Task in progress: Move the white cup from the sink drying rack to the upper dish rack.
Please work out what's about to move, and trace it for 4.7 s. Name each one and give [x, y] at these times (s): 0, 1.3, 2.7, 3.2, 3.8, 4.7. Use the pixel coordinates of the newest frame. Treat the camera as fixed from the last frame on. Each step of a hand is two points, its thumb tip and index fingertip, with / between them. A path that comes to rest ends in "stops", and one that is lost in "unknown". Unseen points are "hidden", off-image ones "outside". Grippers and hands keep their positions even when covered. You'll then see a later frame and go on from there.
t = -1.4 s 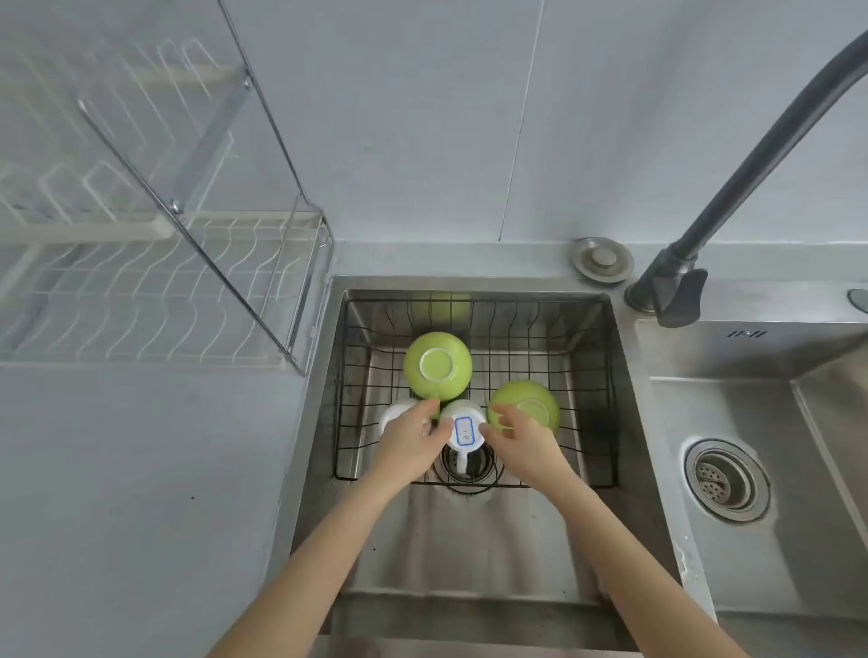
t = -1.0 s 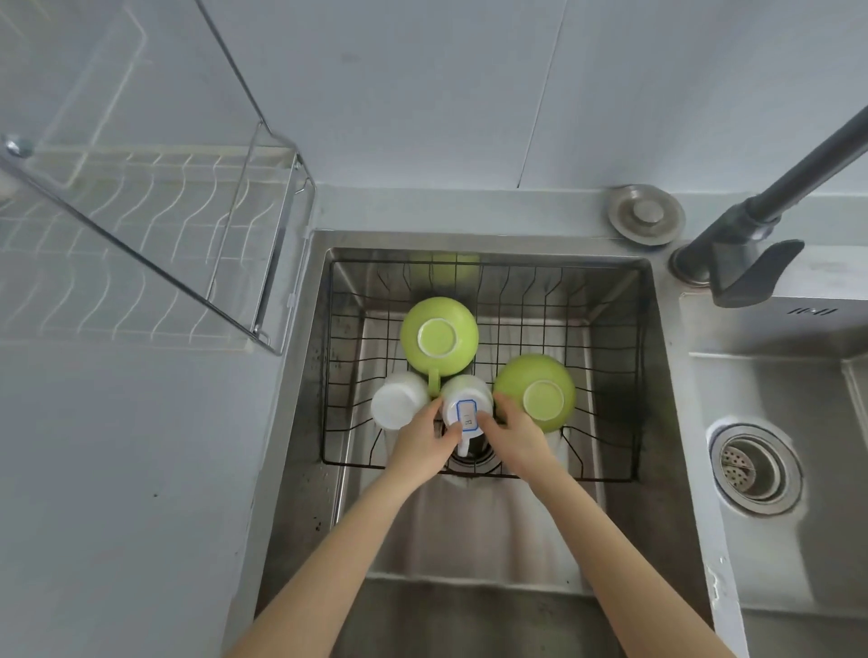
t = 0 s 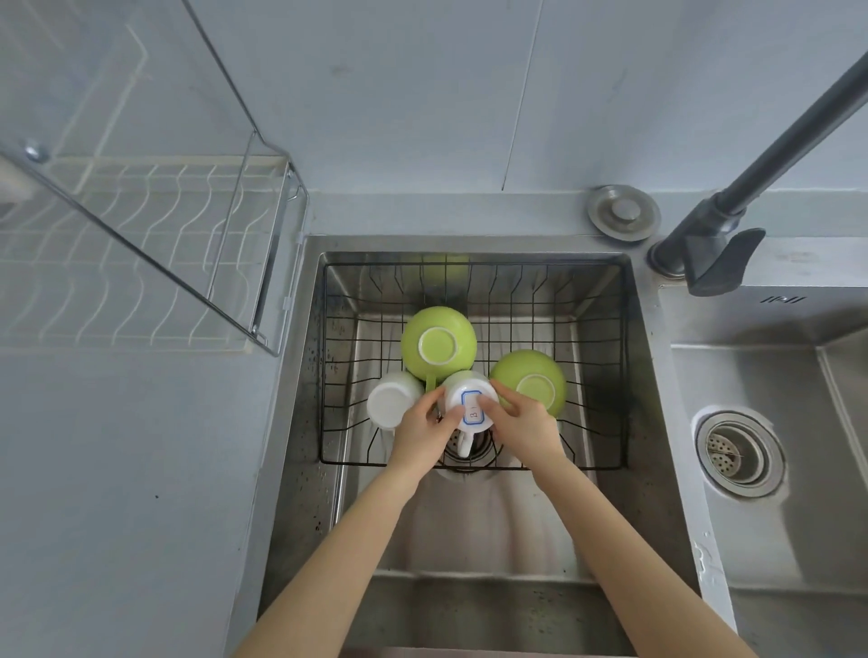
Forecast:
white mug with blue label: [469, 402] [333, 521] hidden outside outside outside
left hand: [462, 405]/[453, 386] [280, 522]/[313, 482] unknown
right hand: [480, 392]/[486, 378] [330, 564]/[350, 467] unknown

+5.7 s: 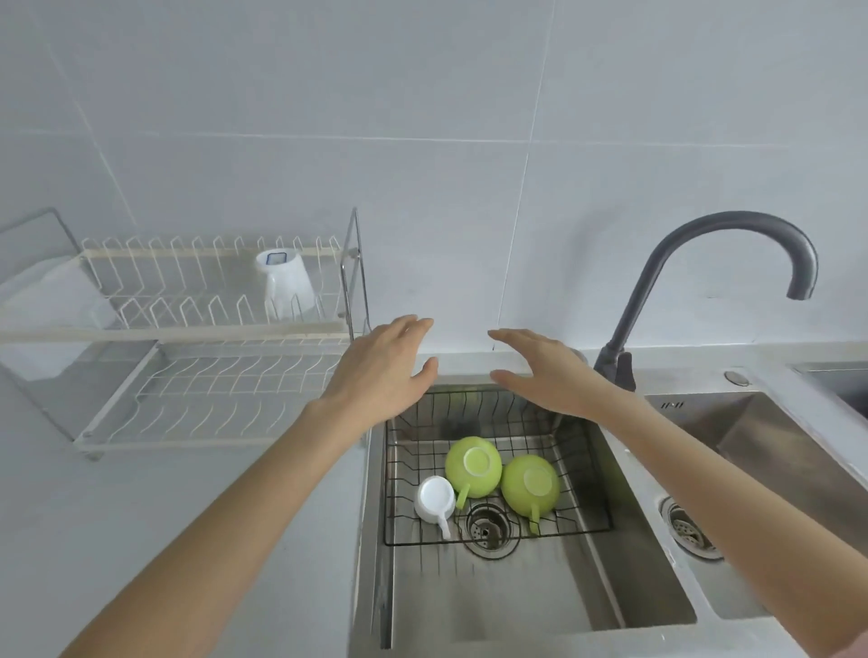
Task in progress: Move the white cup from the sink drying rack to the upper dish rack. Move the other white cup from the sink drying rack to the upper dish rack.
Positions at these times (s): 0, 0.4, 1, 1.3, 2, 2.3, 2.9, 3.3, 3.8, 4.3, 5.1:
plain white mug: [435, 499] [435, 499] [436, 496] [435, 501] [442, 494] [458, 479] [455, 463] [394, 427] [259, 378] [145, 265] [164, 264]
left hand: [438, 353]/[434, 310] [450, 423]/[437, 391] [432, 487]/[417, 476] [432, 492]/[423, 492] [441, 482]/[431, 480] [457, 469]/[444, 461] [446, 450]/[437, 444] [364, 417]/[375, 402] [220, 409]/[215, 351] [116, 292]/[115, 235] [146, 279]/[152, 249]
right hand: [490, 374]/[486, 330] [506, 433]/[499, 398] [456, 489]/[460, 476] [445, 490]/[448, 478] [460, 485]/[458, 475] [478, 469]/[471, 457] [472, 487]/[465, 437] [399, 454]/[406, 392] [257, 396]/[274, 335] [133, 270]/[159, 227] [154, 260]/[183, 246]

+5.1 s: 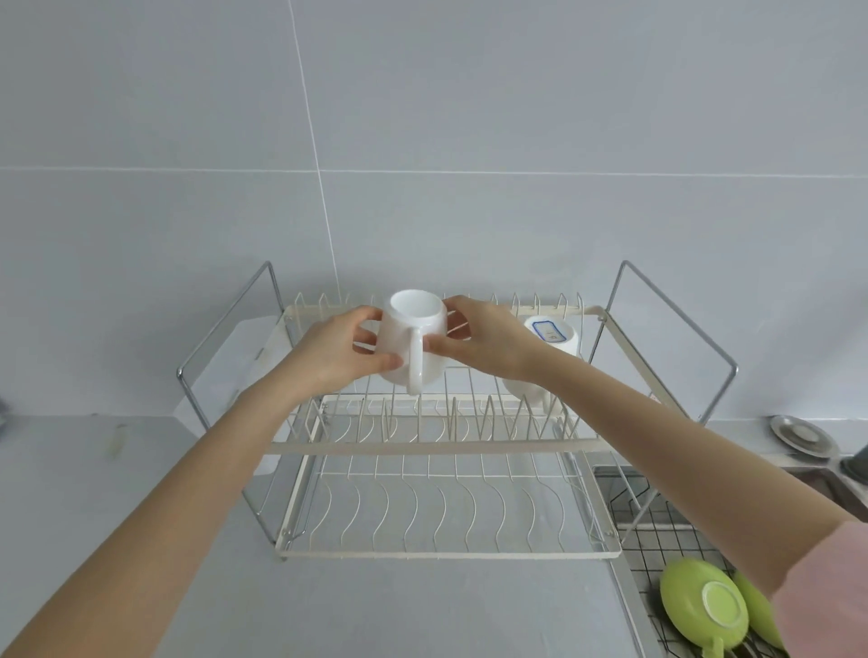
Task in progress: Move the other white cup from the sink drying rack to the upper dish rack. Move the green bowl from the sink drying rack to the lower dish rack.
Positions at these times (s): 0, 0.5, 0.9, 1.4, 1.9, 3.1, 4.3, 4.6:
plain white mug: [412, 336] [403, 357] stops
green bowl with handle: [703, 602] [703, 602] [703, 602] [703, 602] [703, 602] [703, 602] [687, 601] [682, 603]
left hand: [403, 360]/[392, 316] [394, 373]/[383, 349] [393, 374]/[386, 346] [430, 344]/[416, 296] [674, 448]/[631, 372] [849, 584]/[778, 521] [713, 599]/[657, 576] [701, 597]/[652, 576]
right hand: [420, 338]/[431, 314] [404, 363]/[420, 332] [405, 369]/[421, 331] [471, 373]/[464, 305] [730, 450]/[696, 356] [866, 573]/[816, 509] [729, 601]/[730, 607] [721, 601]/[726, 599]

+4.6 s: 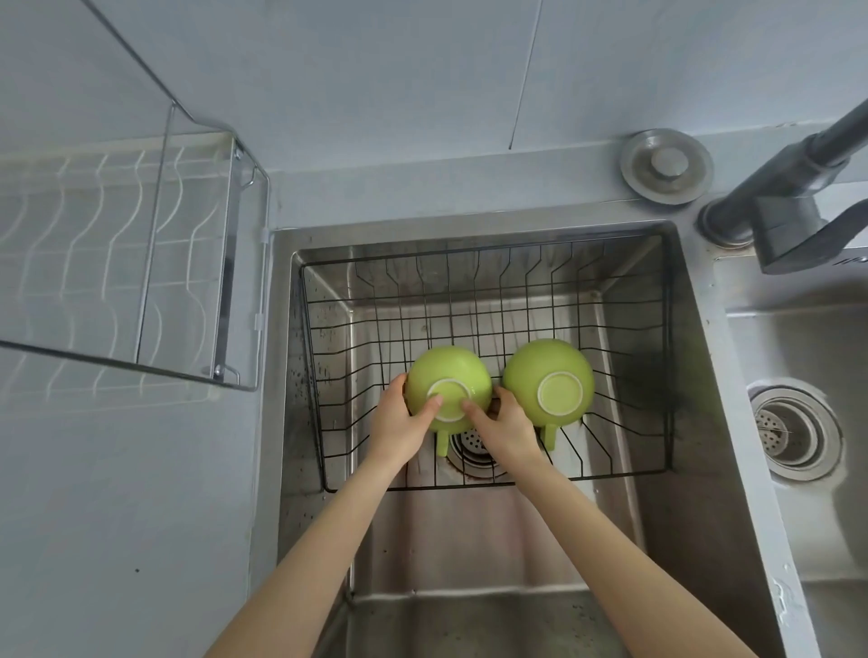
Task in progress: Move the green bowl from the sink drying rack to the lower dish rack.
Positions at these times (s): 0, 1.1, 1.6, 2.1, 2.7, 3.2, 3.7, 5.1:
green bowl with handle: [448, 388] [431, 476] [220, 593] [73, 547] [30, 391] [61, 348] [95, 337] [123, 272]
left hand: [440, 395]/[407, 369] [404, 506]/[369, 463] outside/[146, 575] outside outside [1, 373]/[26, 332] [20, 364]/[22, 299] outside
right hand: [462, 398]/[491, 385] [446, 503]/[483, 456] [210, 643]/[294, 552] [16, 594]/[142, 514] outside/[66, 405] [32, 322]/[42, 393] [16, 364]/[117, 303] [14, 391]/[64, 307]

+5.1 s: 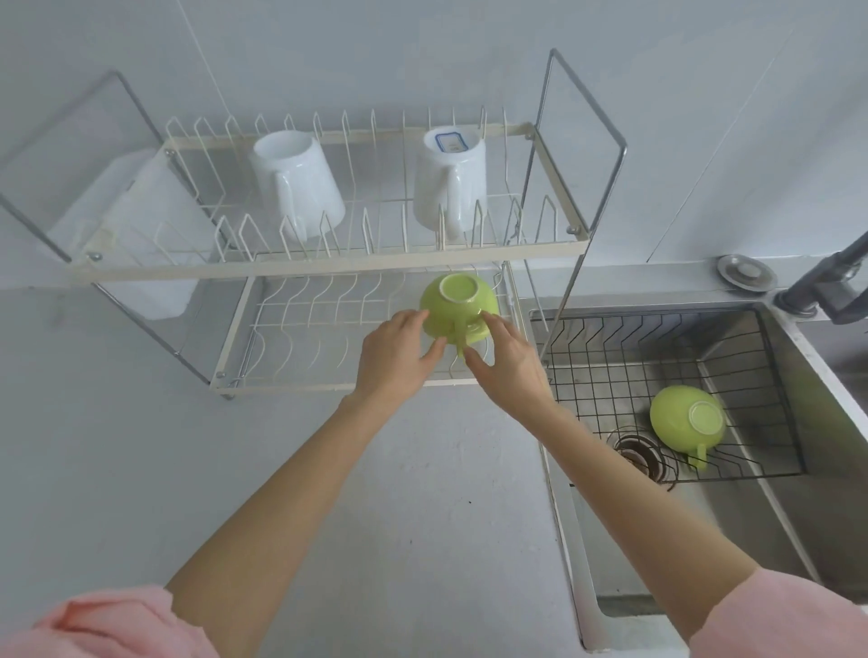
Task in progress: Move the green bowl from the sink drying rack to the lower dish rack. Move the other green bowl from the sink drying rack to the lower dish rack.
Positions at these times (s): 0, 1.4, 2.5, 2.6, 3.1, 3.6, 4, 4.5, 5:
green bowl with handle: [688, 419] [688, 419] [687, 414] [687, 414] [686, 415] [703, 413] [692, 439] [588, 476] [470, 463]
left hand: [442, 340]/[426, 308] [729, 415]/[692, 380] [703, 408]/[659, 398] [700, 409]/[657, 397] [694, 409]/[657, 395] [709, 409]/[668, 395] [690, 436]/[643, 414] [588, 471]/[542, 446] [448, 458]/[420, 431]
right hand: [468, 347]/[484, 309] [779, 423]/[771, 388] [712, 404]/[713, 396] [711, 403]/[713, 396] [709, 402]/[712, 395] [731, 395]/[727, 385] [735, 427]/[719, 407] [631, 466]/[624, 439] [496, 453]/[506, 428]

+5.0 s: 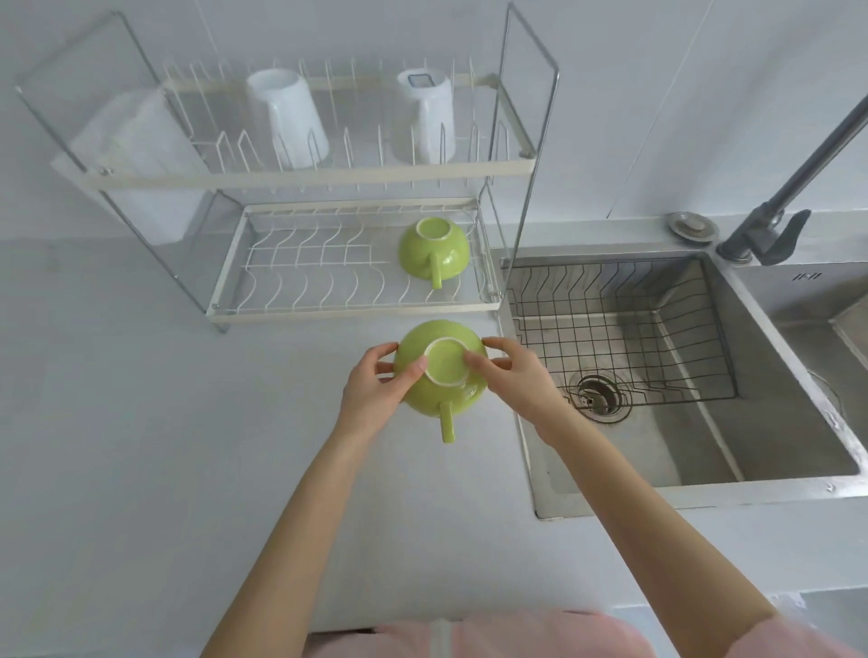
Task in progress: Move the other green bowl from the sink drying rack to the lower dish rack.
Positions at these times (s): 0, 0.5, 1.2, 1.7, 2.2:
green bowl with handle: [441, 368] [368, 322] [333, 260] stops
left hand: [420, 356]/[398, 342] [355, 305]/[336, 301] [314, 232]/[305, 244] [313, 228]/[311, 240] [327, 243]/[315, 242]
right hand: [461, 349]/[472, 338] [392, 303]/[408, 294] [347, 238]/[363, 237] [347, 233]/[365, 244] [330, 248]/[361, 248]

